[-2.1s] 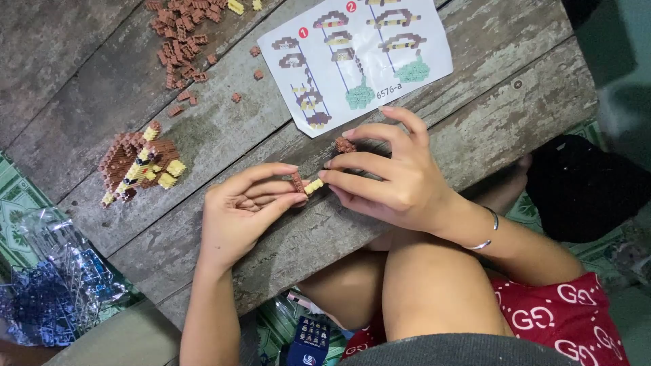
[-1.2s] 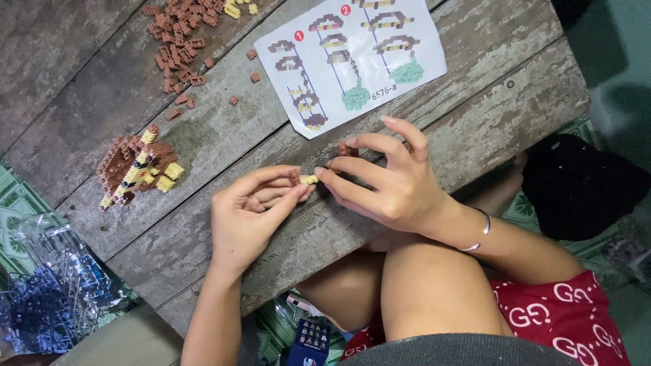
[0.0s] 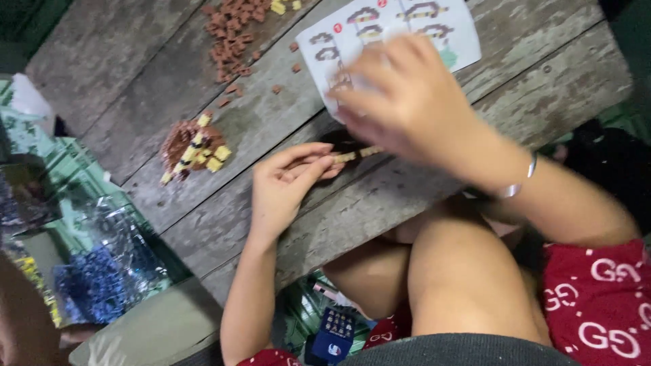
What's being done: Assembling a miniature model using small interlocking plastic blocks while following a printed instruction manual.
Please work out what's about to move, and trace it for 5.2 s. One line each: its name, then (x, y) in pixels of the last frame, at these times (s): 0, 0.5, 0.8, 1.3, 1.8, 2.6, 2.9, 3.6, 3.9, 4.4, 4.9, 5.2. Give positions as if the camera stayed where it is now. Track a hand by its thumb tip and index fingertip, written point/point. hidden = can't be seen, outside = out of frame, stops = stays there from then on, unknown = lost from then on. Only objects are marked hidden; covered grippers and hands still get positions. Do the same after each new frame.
brown and yellow block arch assembly: (354, 155) (358, 163) (348, 153) (342, 156) (340, 186) (338, 192) (338, 193) (335, 196) stops
small brown brick: hidden hidden hidden hidden hidden (340, 164) (340, 166) (335, 168) (333, 168) (328, 171) stops
left hand: (329, 161)/(330, 148) (329, 165)/(334, 151) (314, 156)/(315, 143) (311, 150)/(315, 135) (322, 166)/(329, 154) (327, 170)/(332, 158) (329, 170)/(331, 157) (329, 172)/(331, 159) (329, 176)/(335, 168) (326, 169)/(334, 165) stops

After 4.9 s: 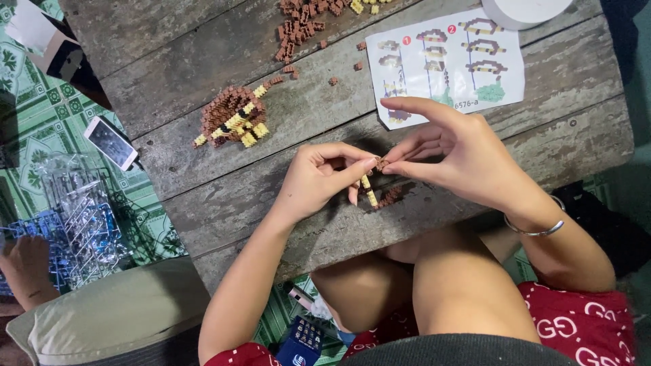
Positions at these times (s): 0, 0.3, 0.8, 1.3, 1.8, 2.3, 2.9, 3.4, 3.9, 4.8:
brown and yellow block arch assembly: (372, 194) (371, 192) (371, 193) (383, 179) (383, 181) (375, 183) (373, 189) (372, 188) (372, 188) (369, 180)
small brown brick: (277, 79) (277, 79) (277, 79) (277, 79) (281, 83) (385, 148) (378, 158) (379, 159) (378, 158) (373, 157)
left hand: (372, 165)/(377, 164) (373, 167)/(377, 164) (374, 169)/(378, 166) (369, 174)/(369, 162) (372, 172)/(374, 163) (367, 161)/(373, 153) stops
right hand: (389, 175)/(380, 105) (389, 177)/(378, 104) (387, 171)/(371, 108) (292, 85)/(288, 59) (284, 80)/(286, 74) (393, 156)/(389, 148) (393, 161)/(388, 169) (390, 158)/(388, 168) stops

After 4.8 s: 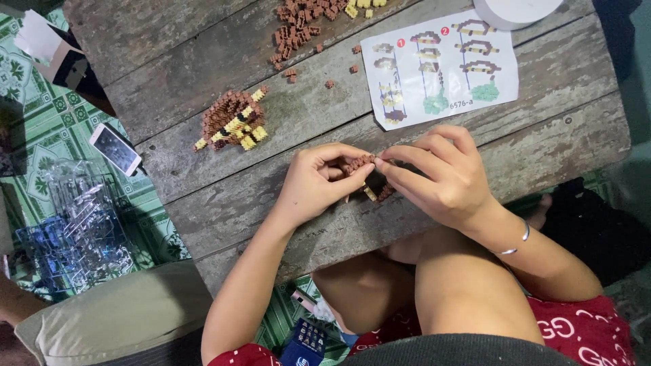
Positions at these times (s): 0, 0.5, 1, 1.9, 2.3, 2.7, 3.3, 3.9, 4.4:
brown and yellow block arch assembly: (367, 182) (372, 174) (365, 173) (370, 169) (374, 172) stops
small brown brick: (289, 72) (289, 72) (289, 72) (289, 72) (300, 80) (383, 151) (377, 154) stops
left hand: (369, 170)/(370, 153) (373, 163)/(372, 147) (364, 158)/(366, 154) (364, 169)/(356, 143) (361, 184)/(358, 153) (369, 173)/(369, 140) stops
right hand: (383, 158)/(387, 168) (480, 240)/(487, 253) (442, 289)/(441, 280) (304, 78)/(287, 65) (308, 76)/(304, 78) (389, 156)/(388, 149) (386, 155)/(384, 155) stops

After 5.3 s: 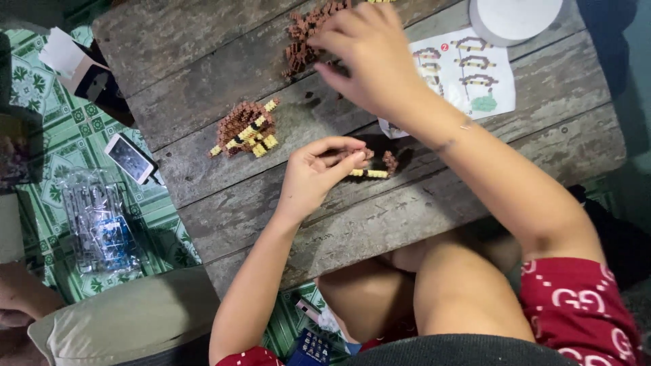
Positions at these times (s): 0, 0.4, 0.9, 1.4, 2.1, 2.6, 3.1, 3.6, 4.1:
brown and yellow block arch assembly: (370, 168) (369, 162) (364, 163) (363, 165) (363, 164) (356, 164) stops
small brown brick: hidden (321, 62) (377, 138) (366, 146) (364, 145) (362, 142) hidden hidden hidden
tiny square brown brick: (336, 95) (336, 95) (336, 95) (336, 95) (336, 95) (336, 95) (336, 95) (336, 95) (364, 147)
left hand: (360, 157)/(364, 148) (355, 152)/(357, 142) (356, 146)/(354, 138) (355, 146)/(353, 139) (355, 146)/(353, 139) (357, 148)/(353, 140) (354, 149)/(351, 136) (352, 147)/(352, 139) (353, 149)/(350, 133)
right hand: (316, 66)/(312, 46) (329, 66)/(328, 59) (378, 144)/(379, 131) (373, 150)/(373, 141) (371, 149)/(370, 141) (371, 142)/(369, 143) (407, 60)/(398, 49) (338, 105)/(334, 90) (367, 150)/(368, 142)

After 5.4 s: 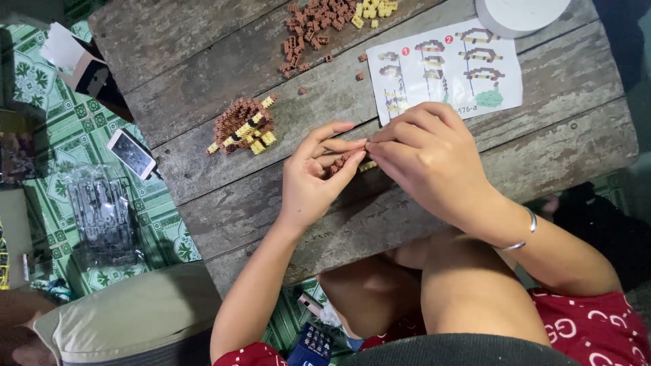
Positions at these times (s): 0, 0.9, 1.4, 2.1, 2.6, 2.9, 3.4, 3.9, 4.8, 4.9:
brown and yellow block arch assembly: (355, 163) (364, 159) stops
right hand: (369, 144)/(375, 149) (382, 157)/(376, 145) (377, 155)/(373, 149) (381, 150)/(373, 145) (383, 147)/(373, 143) (381, 150)/(373, 145) stops

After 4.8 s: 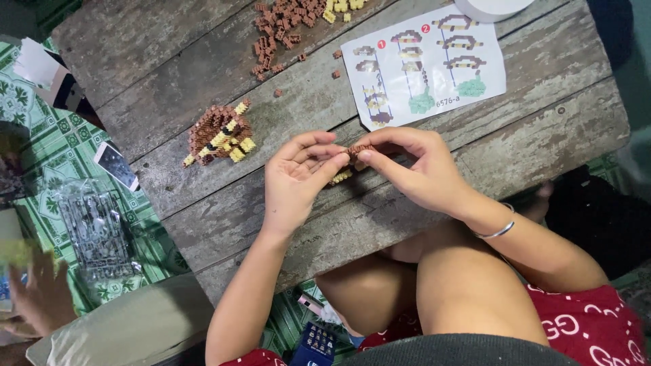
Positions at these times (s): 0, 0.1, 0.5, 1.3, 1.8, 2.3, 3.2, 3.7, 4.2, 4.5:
left hand: (345, 159)/(331, 135) (344, 158)/(331, 135) (344, 157)/(332, 135) (342, 156)/(329, 135) (344, 158)/(332, 142) (346, 158)/(335, 143) (352, 160)/(348, 150) (357, 168)/(356, 155) (346, 156)/(347, 142) (342, 156)/(346, 142)
right hand: (361, 153)/(354, 149) (361, 153)/(354, 148) (362, 150)/(353, 145) (362, 149)/(352, 145) (362, 150)/(353, 146) (362, 150)/(354, 147) (361, 156)/(355, 148) (367, 159)/(365, 152) (383, 110)/(376, 101) (326, 31)/(331, 11)

